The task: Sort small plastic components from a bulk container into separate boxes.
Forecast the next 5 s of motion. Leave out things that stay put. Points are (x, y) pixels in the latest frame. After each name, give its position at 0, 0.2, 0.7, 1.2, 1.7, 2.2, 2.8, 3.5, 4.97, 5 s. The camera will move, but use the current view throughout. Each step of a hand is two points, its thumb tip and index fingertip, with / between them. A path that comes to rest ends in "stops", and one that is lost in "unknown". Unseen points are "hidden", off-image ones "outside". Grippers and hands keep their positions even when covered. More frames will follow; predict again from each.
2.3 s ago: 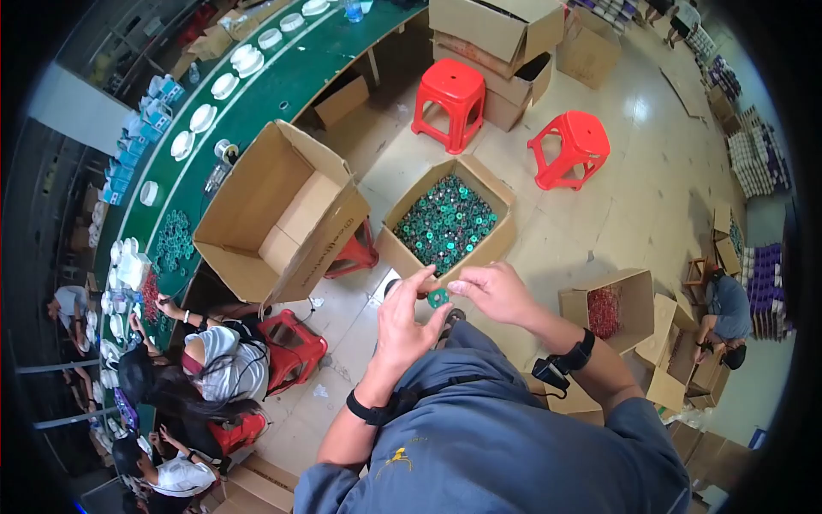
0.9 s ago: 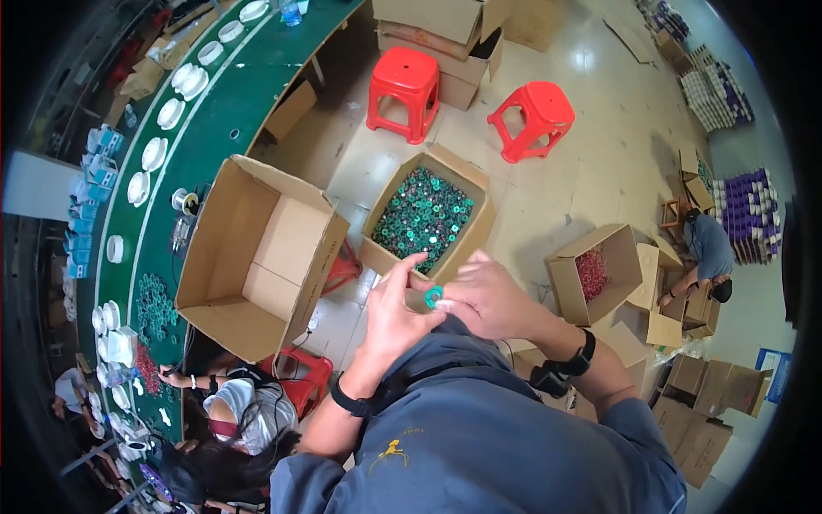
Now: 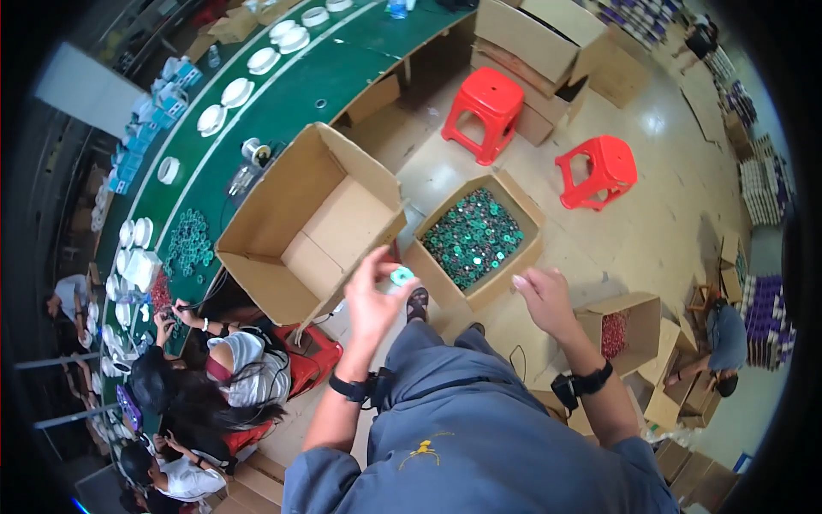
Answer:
green round plastic component: (401, 276) (320, 243) hidden hidden hidden hidden hidden hidden hidden hidden
left hand: (413, 281)/(387, 247) (328, 246)/(311, 226) (353, 230)/(352, 222) (378, 246)/(377, 236) (359, 242)/(356, 237) (349, 199)/(341, 191) (553, 418)/(559, 409) (524, 444)/(533, 448) (527, 452)/(531, 454) (528, 449)/(531, 452)
right hand: (516, 281)/(528, 290) (515, 301)/(524, 309) (522, 342)/(529, 351) (510, 410)/(514, 418) (509, 409)/(509, 418) (553, 456)/(547, 459) (532, 481)/(530, 480) (502, 464)/(499, 462) (511, 454)/(513, 452) (514, 445)/(516, 442)

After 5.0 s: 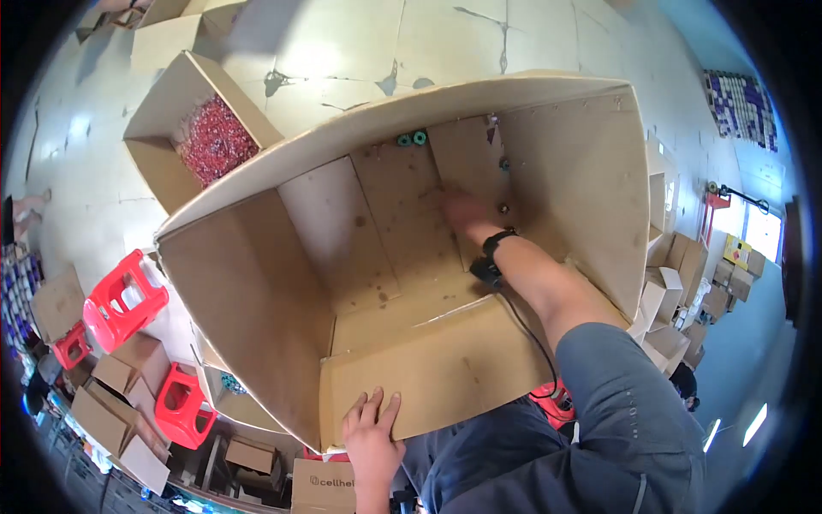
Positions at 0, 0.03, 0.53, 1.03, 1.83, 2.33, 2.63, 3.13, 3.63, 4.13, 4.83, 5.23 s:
green round plastic component: (403, 140) (403, 140) (403, 140) (403, 140) (403, 140) (403, 140) (403, 140) (374, 274) outside outside outside outside
left hand: (386, 434)/(393, 401) (382, 437)/(388, 404) (389, 430)/(395, 396) (396, 414)/(396, 384) (386, 429)/(391, 394) (398, 429)/(403, 394) (391, 430)/(390, 398) (398, 430)/(390, 411) outside outside outside outside
right hand: (444, 207)/(441, 198) (426, 211)/(423, 202) (393, 178)/(390, 185) (200, 134)/(198, 143) (387, 163)/(384, 154) (399, 174)/(399, 173) (386, 172)/(387, 173) (389, 254)/(396, 252) outside outside outside outside

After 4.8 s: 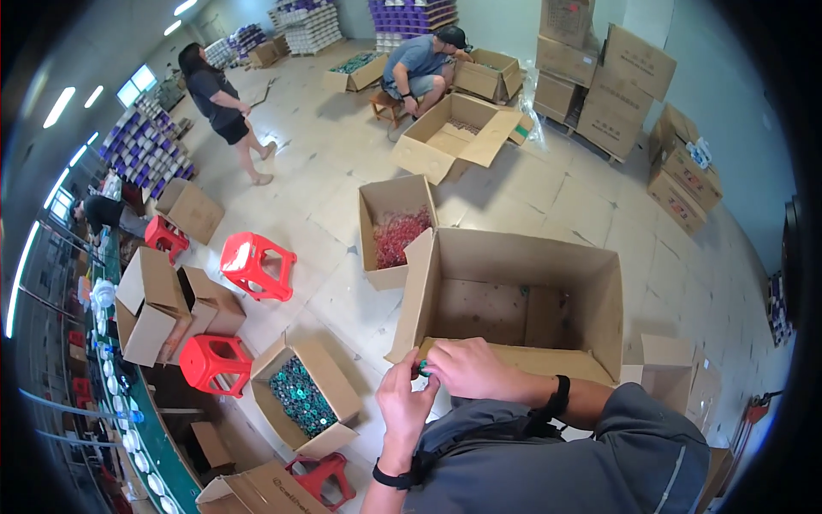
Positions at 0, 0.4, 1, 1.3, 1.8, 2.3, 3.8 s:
green round plastic component: (424, 368) (422, 368) (405, 390) (411, 385) (409, 378) (402, 385) (400, 385)
left hand: (432, 373)/(417, 352) (429, 372)/(406, 346) (420, 382)/(388, 357) (419, 380)/(387, 356) (419, 383)/(385, 357) (418, 383)/(383, 360) (412, 390)/(377, 366)
right hand: (427, 370)/(439, 362) (422, 352)/(432, 349) (412, 377)/(425, 370) (412, 376)/(420, 369) (404, 365)/(415, 359) (399, 377)/(412, 365) (397, 382)/(404, 379)

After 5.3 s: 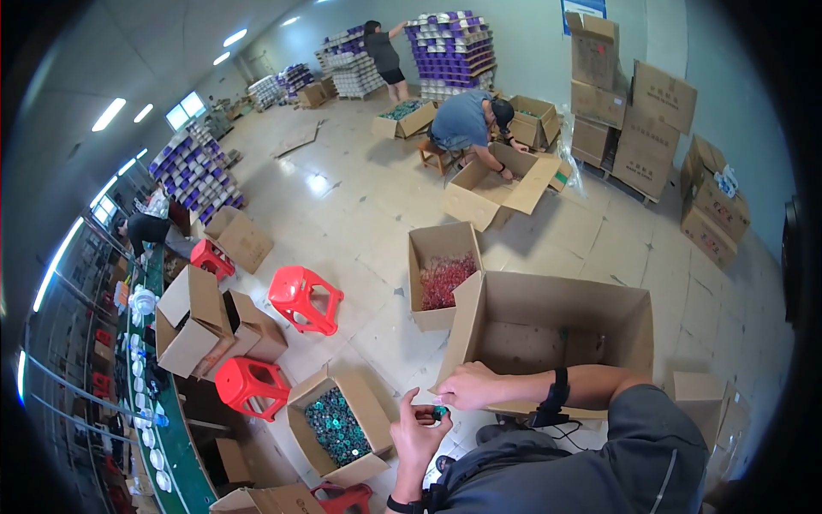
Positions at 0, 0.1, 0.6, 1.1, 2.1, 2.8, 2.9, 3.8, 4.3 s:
green round plastic component: (439, 412) (433, 416) (436, 412) (443, 414) (413, 429) (401, 444) (395, 445) (459, 384) (427, 381)
left hand: (450, 416)/(418, 393) (449, 416)/(417, 393) (450, 414)/(418, 390) (454, 418)/(420, 392) (423, 430)/(396, 401) (405, 447)/(379, 419) (403, 447)/(377, 418) (460, 390)/(439, 359) (433, 383)/(409, 361)
right hand: (439, 401)/(450, 400) (437, 415)/(447, 416) (441, 405)/(449, 406) (441, 409)/(447, 411) (416, 426)/(424, 422) (404, 431)/(415, 430) (391, 441)/(404, 444) (456, 373)/(462, 373) (450, 334)/(460, 334)

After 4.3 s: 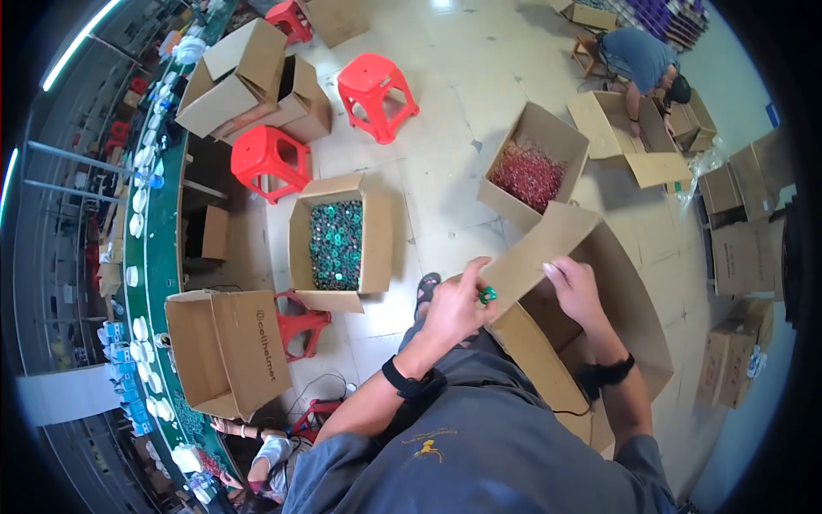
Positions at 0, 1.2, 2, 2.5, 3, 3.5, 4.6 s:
green and black round component: hidden hidden hidden hidden hidden (536, 383) (573, 320)
left hand: (491, 301)/(485, 260) (329, 270)/(316, 267) (346, 287)/(348, 287) (345, 296)/(346, 295) (461, 282)/(462, 268) (471, 298)/(479, 267) (542, 326)/(551, 299)
right hand: (546, 266)/(553, 272) (547, 374)/(547, 383) (534, 302)/(529, 311) (553, 200)/(548, 201) (534, 367)/(541, 371) (525, 392)/(520, 394) (570, 328)/(570, 323)

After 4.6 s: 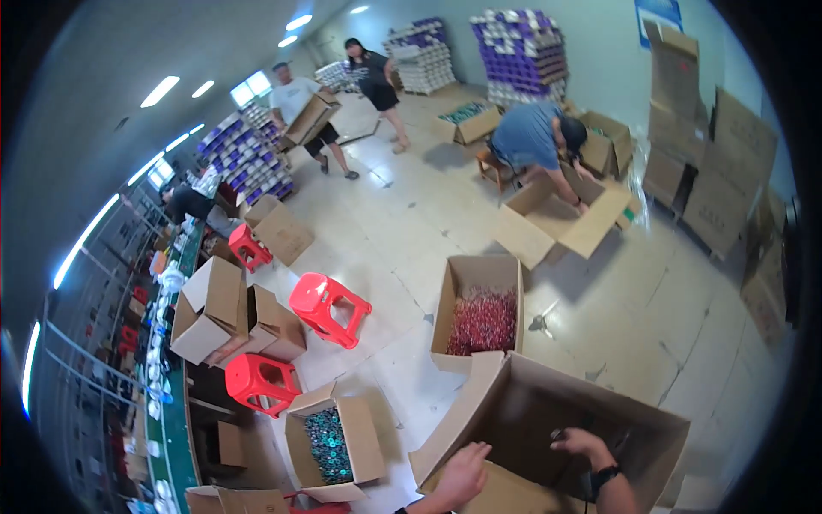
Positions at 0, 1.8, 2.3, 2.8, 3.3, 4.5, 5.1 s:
green and black round component: (557, 436) (509, 490) (486, 500) (445, 507) (455, 492) (541, 434) (346, 486)
left hand: (486, 471)/(484, 445) (509, 501)/(517, 483) (483, 509)/(492, 493) outside/(424, 509) (379, 512)/(380, 502) (307, 506)/(313, 501) (326, 495)/(325, 477)
right hand: (551, 446)/(554, 440) (519, 496)/(519, 486) (490, 507)/(487, 503) outside (442, 497)/(447, 503) (535, 440)/(537, 444) (348, 490)/(345, 486)

